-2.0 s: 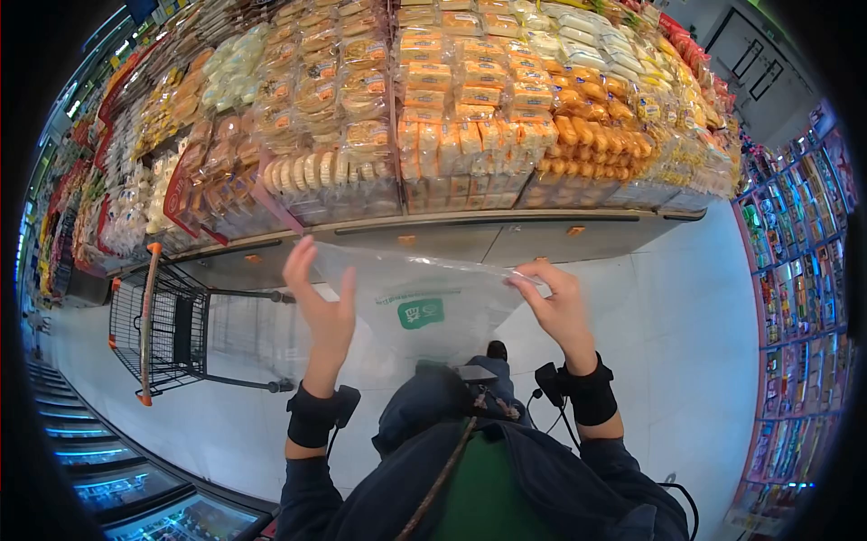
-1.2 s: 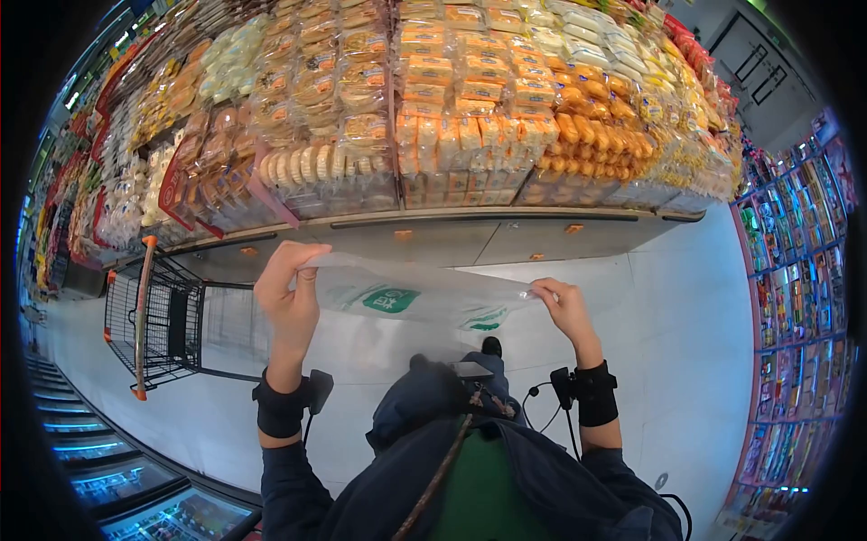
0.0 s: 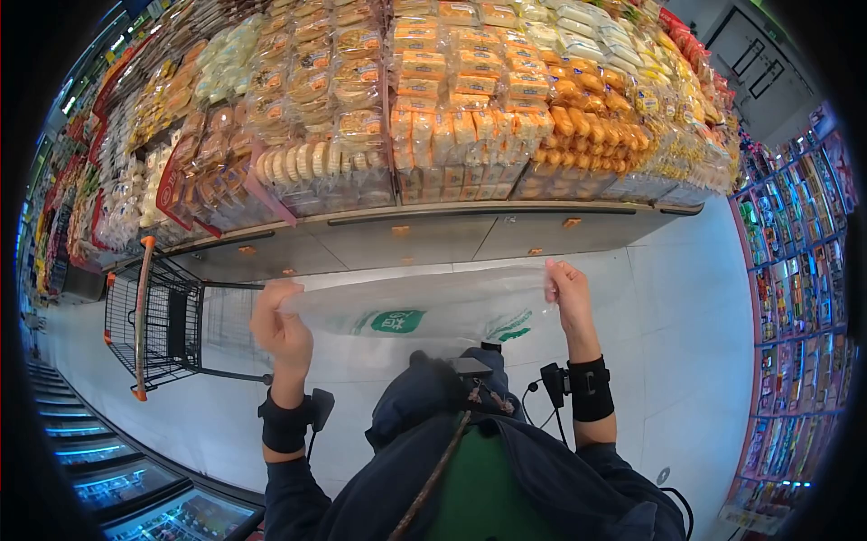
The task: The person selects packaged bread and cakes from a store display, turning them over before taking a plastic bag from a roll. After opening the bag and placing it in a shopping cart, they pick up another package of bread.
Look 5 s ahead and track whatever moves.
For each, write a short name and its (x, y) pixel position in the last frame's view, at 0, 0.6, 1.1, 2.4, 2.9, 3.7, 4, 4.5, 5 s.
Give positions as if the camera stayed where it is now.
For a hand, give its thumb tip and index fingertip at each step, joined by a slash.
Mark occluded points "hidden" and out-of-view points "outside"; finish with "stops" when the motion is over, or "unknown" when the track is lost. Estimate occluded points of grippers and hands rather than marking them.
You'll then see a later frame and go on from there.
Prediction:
clear plastic bag with green logo: (423, 306) (422, 320) (400, 313) (442, 245) (442, 284) (447, 328) (448, 307) (445, 301) (445, 313)
left hand: (287, 294)/(295, 288) (287, 311)/(288, 308) (295, 275)/(301, 270) (372, 277)/(376, 244) (348, 264)/(350, 266) (350, 278)/(366, 278) (332, 280)/(350, 287) (327, 304)/(337, 320) (330, 296)/(351, 300)
right hand: (551, 260)/(551, 276) (561, 269)/(560, 264) (492, 320)/(486, 308) (569, 252)/(523, 240) (519, 292)/(507, 286) (531, 277)/(512, 289) (554, 266)/(539, 274) (557, 276)/(548, 302) (551, 290)/(542, 295)

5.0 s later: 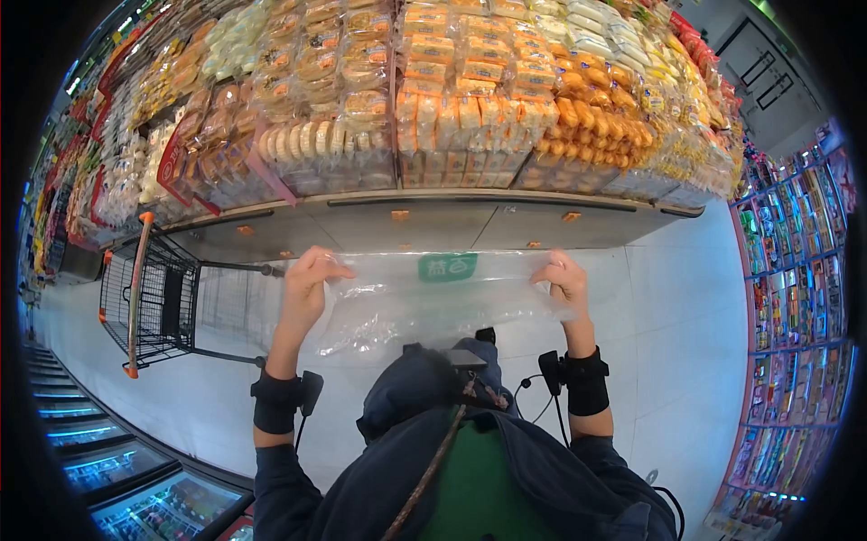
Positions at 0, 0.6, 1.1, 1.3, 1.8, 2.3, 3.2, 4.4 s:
clear plastic bag with green logo: (442, 291) (427, 283) (470, 237) (462, 238) (457, 262) (456, 283) (442, 259) (415, 264)
left hand: (326, 269)/(347, 273) (402, 300)/(406, 278) (386, 259)/(400, 249) (387, 254)/(399, 244) (384, 267)/(396, 258) (370, 268)/(385, 264) (297, 258)/(379, 235) (402, 285)/(421, 257)
right hand: (550, 274)/(541, 279) (497, 302)/(485, 306) (553, 252)/(495, 245) (563, 280)/(486, 251) (508, 269)/(492, 264) (525, 262)/(509, 254) (532, 261)/(505, 242) (451, 302)/(447, 255)

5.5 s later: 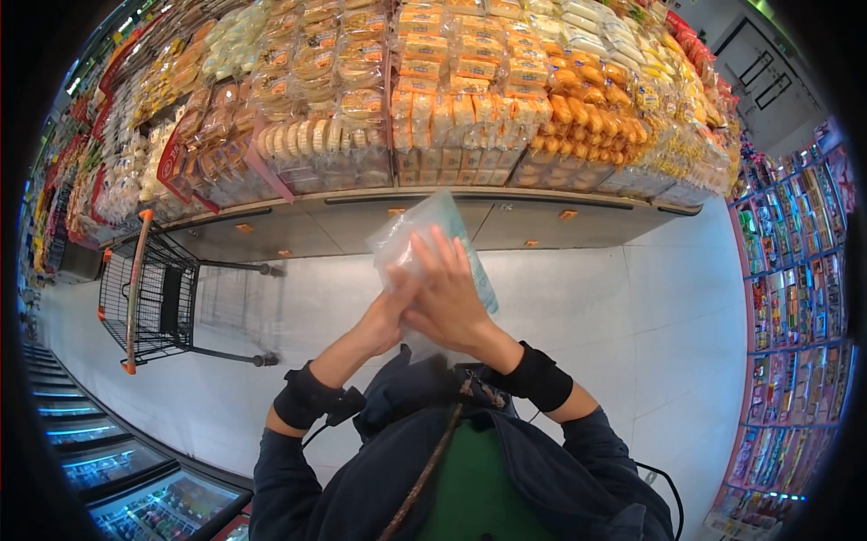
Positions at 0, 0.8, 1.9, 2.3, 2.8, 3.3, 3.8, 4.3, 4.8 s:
clear plastic bag with green logo: (423, 250) (407, 248) (413, 217) (421, 236) (435, 260) (445, 291) (438, 283) (438, 291) (445, 207)
left hand: (407, 277)/(423, 263) (376, 275)/(379, 242) (407, 269)/(408, 240) (369, 246)/(397, 242) (398, 271)/(406, 260) (364, 285)/(384, 280) (389, 278)/(396, 267) (396, 302)/(399, 241) (399, 285)/(408, 231)
right hand: (403, 313)/(390, 268) (460, 292)/(453, 270) (440, 285)/(434, 262) (453, 307)/(444, 286) (487, 249)/(475, 242) (500, 252)/(494, 259) (477, 264)/(478, 227) (481, 287)/(466, 263) (480, 264)/(468, 241)

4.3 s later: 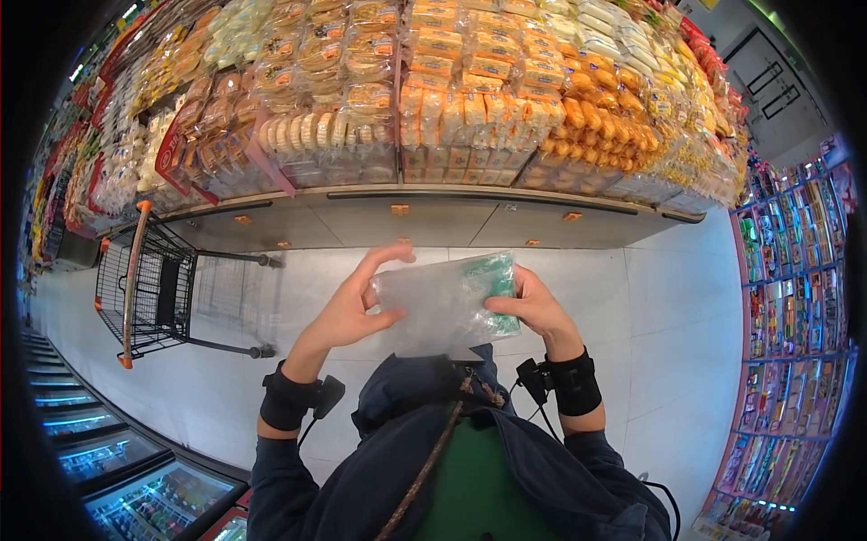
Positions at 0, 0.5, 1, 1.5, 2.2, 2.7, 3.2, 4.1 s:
clear plastic bag with green logo: (447, 303) (459, 219) (417, 262) (412, 273) (407, 295) (415, 285) (443, 289) (451, 313)
left hand: (404, 313)/(409, 250) (411, 301)/(418, 241) (390, 279)/(418, 264) (417, 299)/(433, 275) (430, 319)/(413, 246) (390, 287)/(411, 262) (420, 296)/(422, 292) (404, 299)/(424, 289)
right hand: (491, 299)/(476, 273) (492, 278)/(483, 256) (445, 338)/(412, 328) (429, 307)/(416, 261) (415, 303)/(412, 248) (435, 282)/(443, 236) (462, 279)/(454, 266) (481, 314)/(467, 286)

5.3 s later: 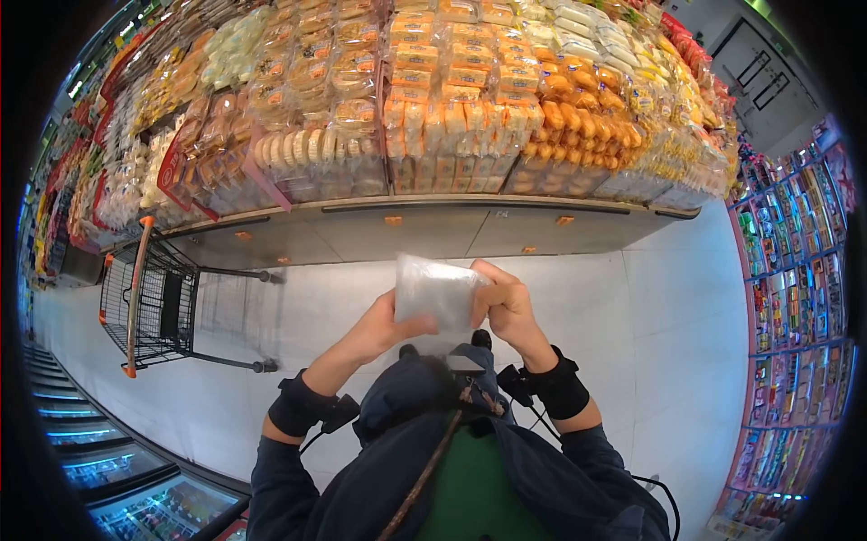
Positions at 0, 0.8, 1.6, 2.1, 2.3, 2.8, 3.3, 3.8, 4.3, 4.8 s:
clear plastic bag with green logo: (435, 298) (435, 281) (438, 276) (480, 267) (500, 261) (564, 245) (595, 230) (573, 243) (470, 259) (298, 302)
left hand: (433, 328)/(434, 286) (423, 306)/(433, 280) (440, 296)/(445, 278) (471, 279)/(481, 271) (484, 272)/(500, 263) (553, 253)/(560, 253) (592, 241)/(597, 235) (579, 256)/(573, 250) (458, 253)/(464, 258) (288, 329)/(291, 319)
right hand: (483, 309)/(477, 320) (469, 282)/(463, 243) (457, 279)/(456, 270) (500, 270)/(497, 270) (516, 267)/(513, 263) (571, 246)/(568, 244) (598, 219)/(594, 231) (576, 224)/(576, 240) (474, 271)/(464, 264) (312, 306)/(316, 302)

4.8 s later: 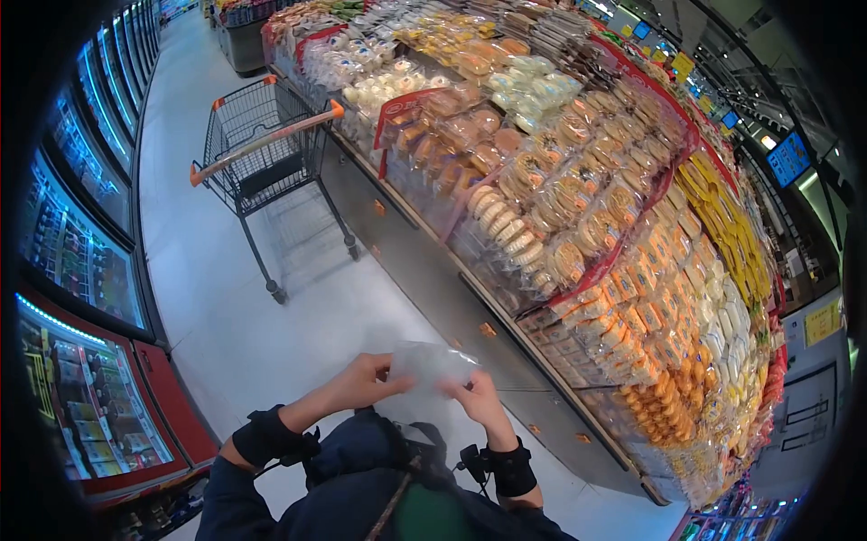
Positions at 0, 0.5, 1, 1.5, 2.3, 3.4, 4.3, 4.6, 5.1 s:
clear plastic bag with green logo: (431, 368) (366, 284) (321, 183) (256, 138) (247, 90) (275, 151) stops
left hand: (410, 382)/(414, 373) (332, 291)/(341, 283) (294, 177)/(298, 177) (233, 132)/(236, 138) (234, 90)/(237, 92) (265, 146)/(263, 148) (266, 115)/(265, 111) (263, 77)/(266, 70) (231, 105)/(235, 98)
right hand: (439, 382)/(437, 376) (376, 279)/(376, 296) (333, 171)/(337, 177) (265, 120)/(265, 123) unknown

